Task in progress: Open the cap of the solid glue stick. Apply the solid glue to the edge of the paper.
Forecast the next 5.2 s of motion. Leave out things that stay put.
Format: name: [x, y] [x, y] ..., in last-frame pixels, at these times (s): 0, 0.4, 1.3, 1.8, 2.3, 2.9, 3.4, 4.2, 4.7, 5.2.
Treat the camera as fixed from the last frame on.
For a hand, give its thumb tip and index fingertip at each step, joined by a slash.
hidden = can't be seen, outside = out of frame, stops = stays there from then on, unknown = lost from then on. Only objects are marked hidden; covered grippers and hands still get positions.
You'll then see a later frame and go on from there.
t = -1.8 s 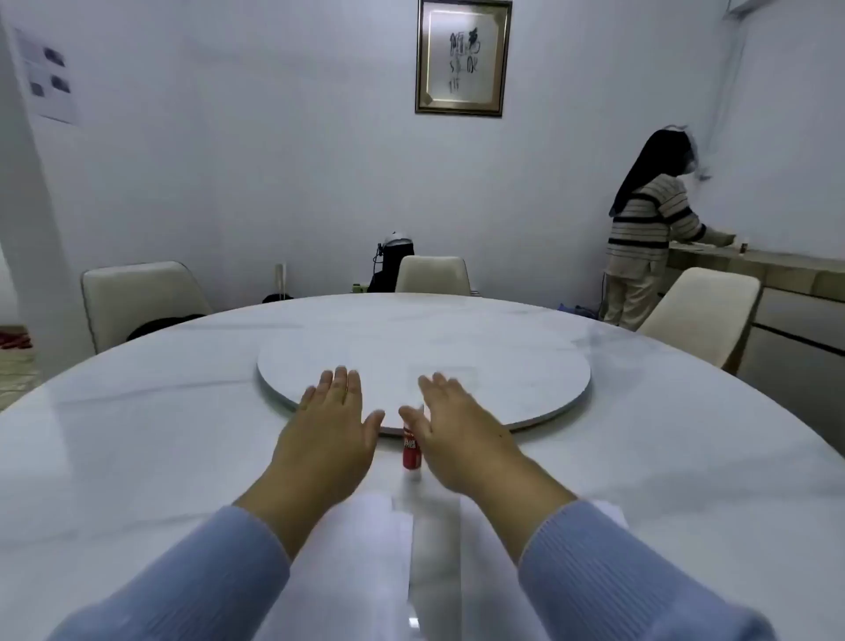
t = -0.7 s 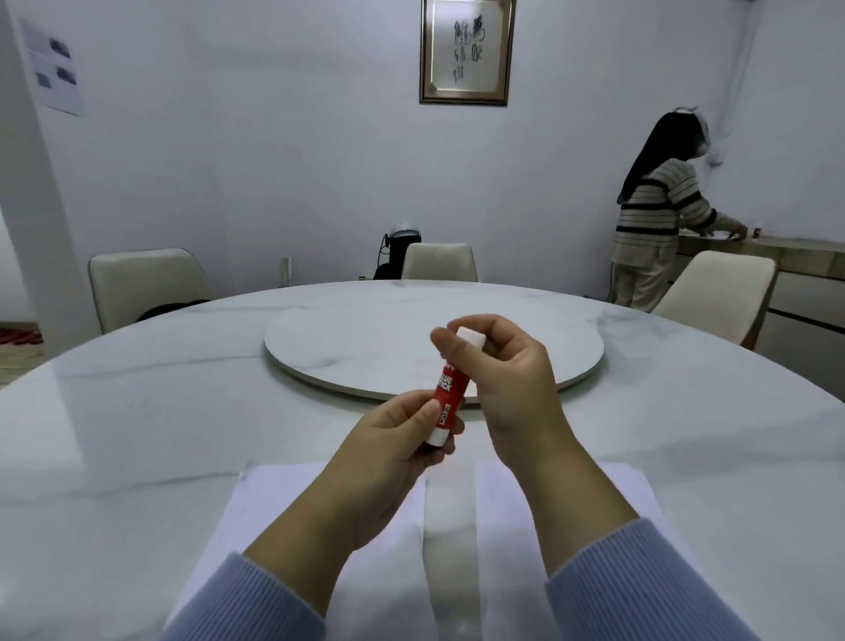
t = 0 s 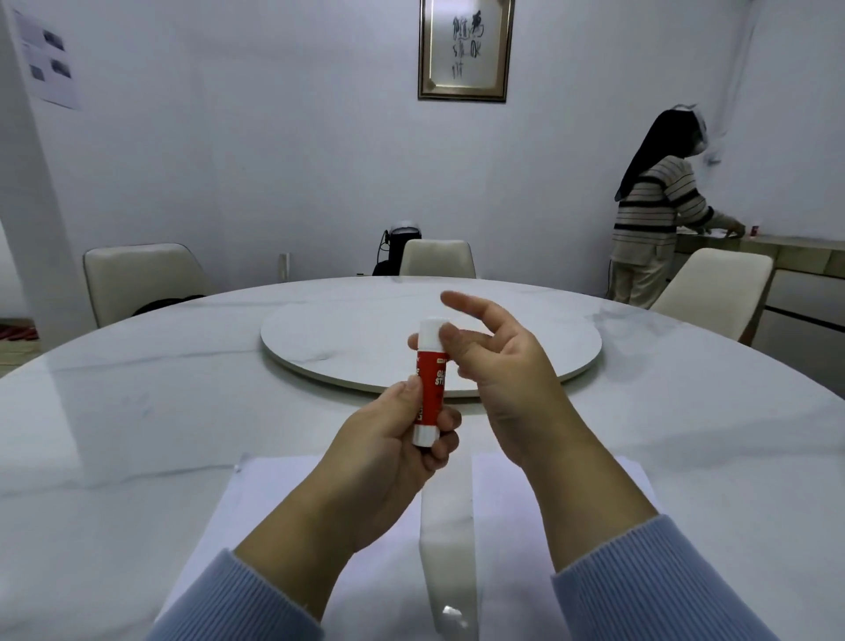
red glue stick: [429, 389] [432, 388] [392, 363] [406, 364] [412, 367] [423, 374] [427, 379] [488, 437] [520, 424] [421, 410]
white glue stick cap: [433, 336] [451, 316] [446, 420] stops
left hand: [422, 376]/[459, 391] [420, 380]/[453, 390] [387, 361]/[401, 350] [403, 365]/[423, 356] [406, 369]/[429, 359] [419, 376]/[438, 362] [421, 380]/[438, 365] [352, 477]/[355, 434] [382, 466]/[381, 424] [372, 474]/[384, 434]
right hand: [438, 321]/[432, 303] [452, 295]/[456, 283] [451, 372]/[442, 362] [437, 387]/[394, 424] [433, 391]/[406, 426] [441, 389]/[445, 461] [454, 385]/[449, 456] [510, 399]/[485, 422] [536, 394]/[517, 419] [415, 404]/[416, 406]

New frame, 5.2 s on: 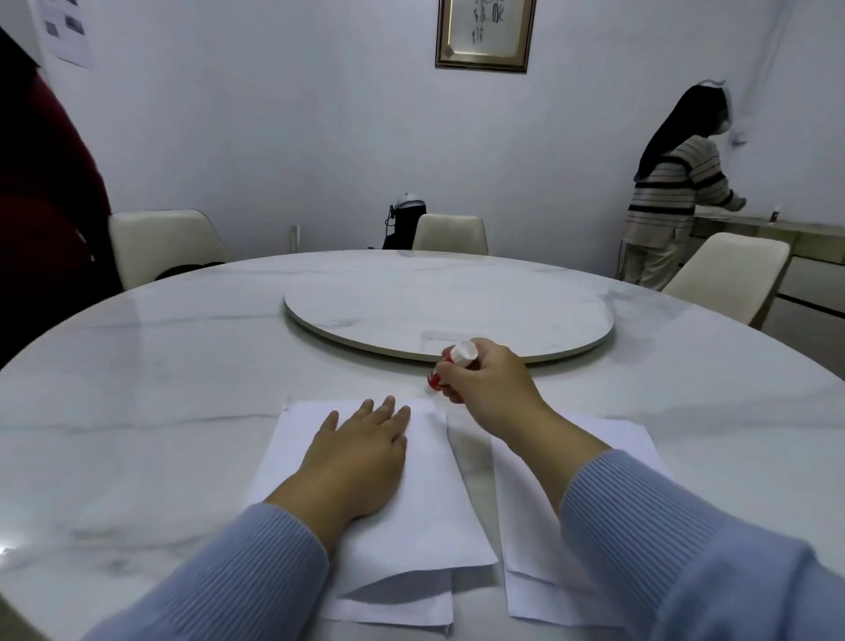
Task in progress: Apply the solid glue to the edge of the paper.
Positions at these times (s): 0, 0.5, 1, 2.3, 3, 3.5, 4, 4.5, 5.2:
red glue stick: [446, 370] [444, 415] [538, 437] [467, 428] [555, 390] [487, 395] [433, 409] [483, 519] [492, 402]
white paper sheet: [383, 496] [375, 500] [374, 501] [347, 468] [361, 487] [390, 519] [382, 525] [384, 523] [380, 512]
white paper sheet: [396, 597] [396, 597] [396, 597] [396, 597] [345, 598] [319, 613] stops
left hand: [400, 426]/[409, 393] [403, 431]/[407, 396] [414, 448]/[413, 406] [430, 456]/[432, 409] [381, 445]/[370, 407] [429, 478]/[420, 419] [423, 487]/[422, 422] [425, 488]/[423, 423] [431, 491]/[451, 436]
right hand: [442, 364]/[442, 367] [437, 400]/[446, 407] [528, 418]/[523, 431] [457, 417]/[461, 424] [557, 372]/[553, 380] [470, 393]/[471, 381] [422, 405]/[418, 396] [464, 498]/[463, 498] [485, 396]/[481, 391]

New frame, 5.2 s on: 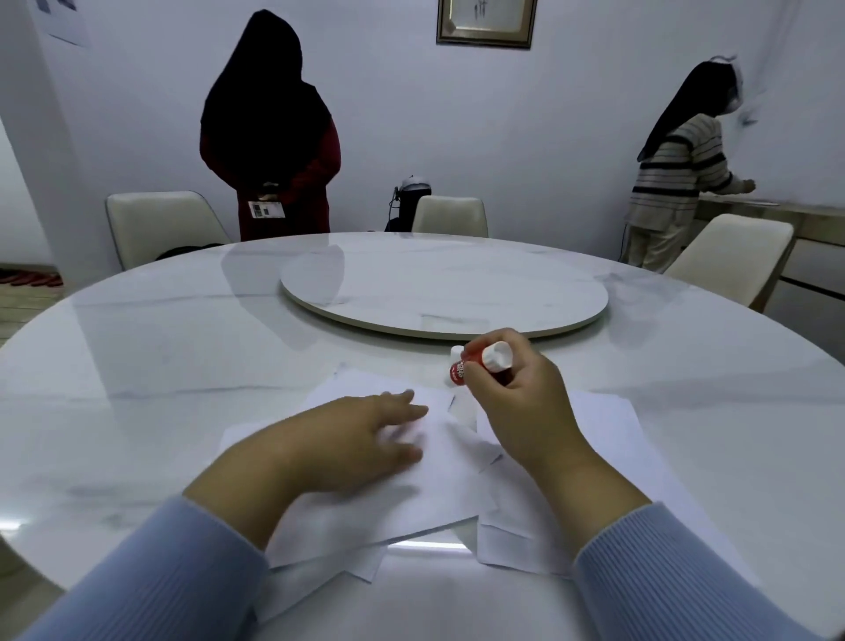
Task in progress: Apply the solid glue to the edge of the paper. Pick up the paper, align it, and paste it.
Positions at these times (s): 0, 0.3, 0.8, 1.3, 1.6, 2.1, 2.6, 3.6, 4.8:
red glue stick: [473, 366] [446, 391] [471, 467] [475, 302] [424, 335] stops
white paper sheet: [363, 469] [358, 474] [355, 475] [323, 460] [307, 460] [326, 458] [325, 502] [325, 502] hidden
white paper sheet: [601, 463] [601, 463] [601, 463] [601, 463] [601, 463] [577, 470] [609, 479] [320, 429] [333, 448]
left hand: [417, 455]/[438, 405] [412, 476]/[436, 418] [404, 478]/[432, 419] [400, 476]/[426, 421] [397, 468]/[423, 419] [406, 465]/[433, 416] [409, 379]/[425, 350] [267, 421]/[275, 410] [254, 455]/[261, 438]
right hand: [470, 365]/[466, 360] [442, 388]/[438, 381] [456, 438]/[451, 441] [459, 312]/[480, 285] [413, 346]/[431, 323] [573, 469]/[560, 397] [600, 456]/[594, 401] [421, 436]/[418, 402] [424, 474]/[411, 441]

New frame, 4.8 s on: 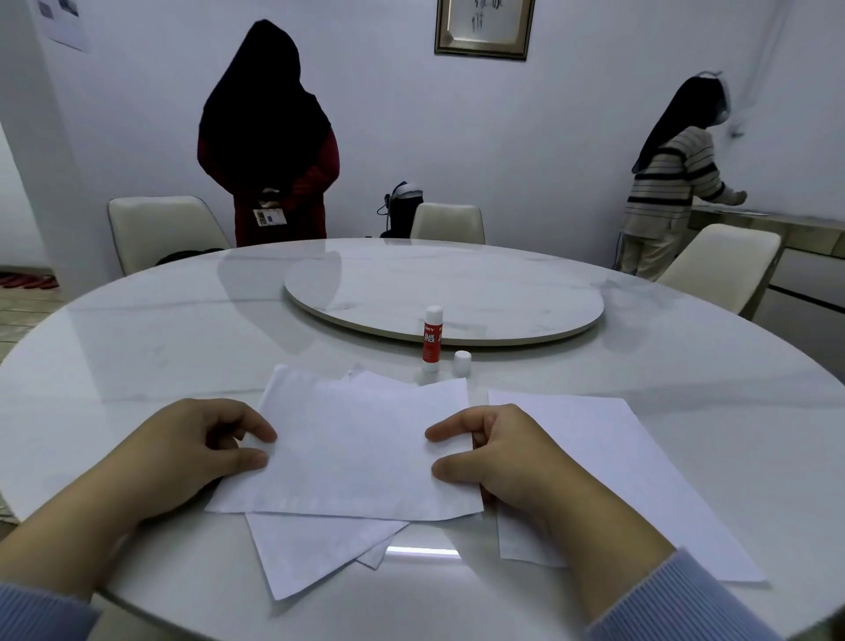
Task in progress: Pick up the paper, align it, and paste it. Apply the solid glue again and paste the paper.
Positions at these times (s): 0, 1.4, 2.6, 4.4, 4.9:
white paper sheet: hidden [362, 462] [359, 459] [500, 323] [506, 328]
white paper sheet: [317, 547] [317, 547] [317, 547] [367, 449] [365, 442]
white paper sheet: [359, 447] [362, 455] [359, 454] [500, 321] [506, 326]
left hand: [269, 457]/[276, 440] [344, 426]/[339, 384] [331, 430]/[304, 381] [346, 434]/[357, 400] [330, 425]/[367, 402]
right hand: [433, 474]/[421, 442] [411, 433]/[419, 393] [403, 443]/[434, 366] [544, 348]/[542, 345] [407, 338]/[443, 334]

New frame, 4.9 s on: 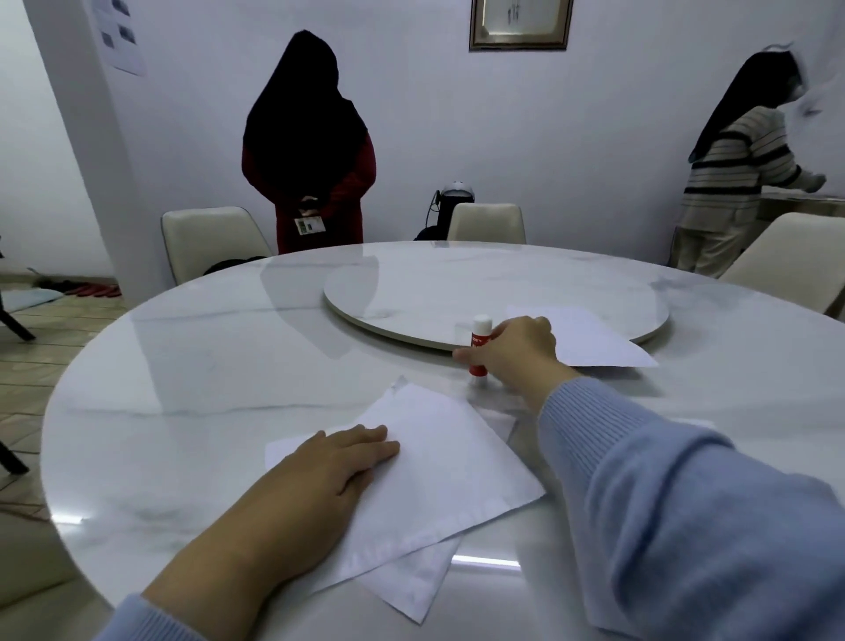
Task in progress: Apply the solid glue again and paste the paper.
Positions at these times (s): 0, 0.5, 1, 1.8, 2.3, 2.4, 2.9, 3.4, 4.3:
red glue stick: [479, 352] [480, 362] [477, 391] [606, 381] [523, 375] [493, 373] [490, 439] [590, 424] [544, 479]
white paper sheet: [416, 476] [389, 478] [386, 482] [428, 505] [431, 505] [431, 506] [431, 506] [408, 495] [410, 491]
left hand: [375, 449]/[414, 423] [452, 420]/[443, 381] [445, 431]/[438, 392] [463, 442]/[457, 390] [448, 449]/[430, 402] [445, 447]/[431, 400] [445, 449]/[432, 401] [444, 446]/[469, 408] [485, 497]/[482, 427]
right hand: [453, 350]/[492, 345] [460, 360]/[482, 338] [466, 386]/[465, 374] [606, 368]/[623, 358] [521, 359]/[522, 353] [490, 357]/[488, 352] [477, 407]/[473, 409] [600, 393]/[595, 392] [537, 440]/[523, 440]

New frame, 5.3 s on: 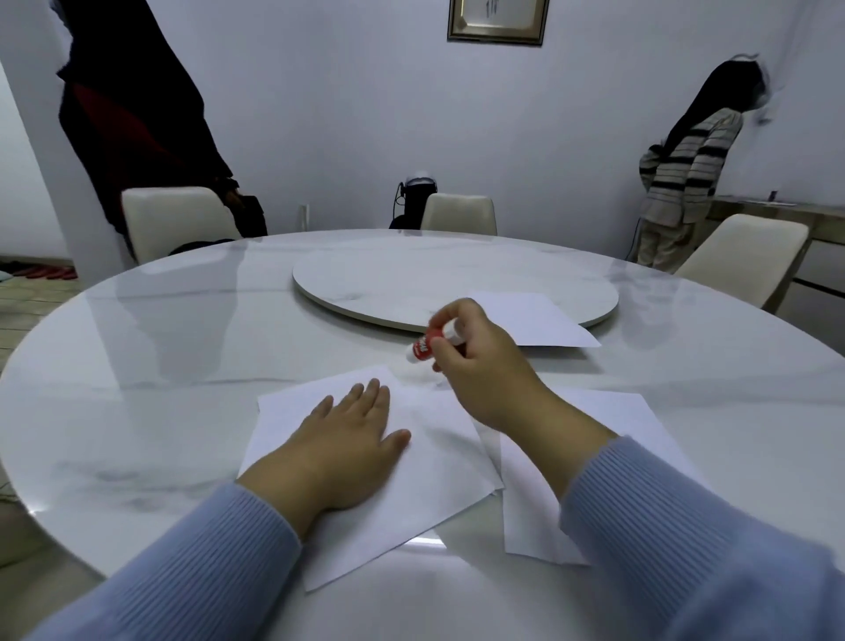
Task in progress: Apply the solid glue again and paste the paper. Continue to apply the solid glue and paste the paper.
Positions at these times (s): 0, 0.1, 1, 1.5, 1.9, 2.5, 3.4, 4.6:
red glue stick: [433, 344] [407, 345] [499, 376] [481, 337] [472, 340] stops
white paper sheet: [383, 476] [384, 477] [383, 473] [396, 471] [397, 465] [378, 454] stops
white paper sheet: [614, 443] [614, 443] [614, 443] [614, 443] [614, 443] [651, 469] [679, 293] [384, 440]
left hand: [403, 424]/[386, 378] [402, 423]/[380, 378] [394, 422]/[376, 378] [393, 407]/[356, 417] [423, 431]/[395, 371] [446, 449]/[395, 393] [370, 308]/[383, 294] [299, 459]/[306, 445]
right hand: [434, 329]/[429, 325] [409, 328]/[402, 325] [509, 381]/[519, 368] [471, 344]/[479, 329] [513, 350]/[529, 326] [609, 445]/[586, 364] [682, 332]/[657, 232] [459, 453]/[449, 426]

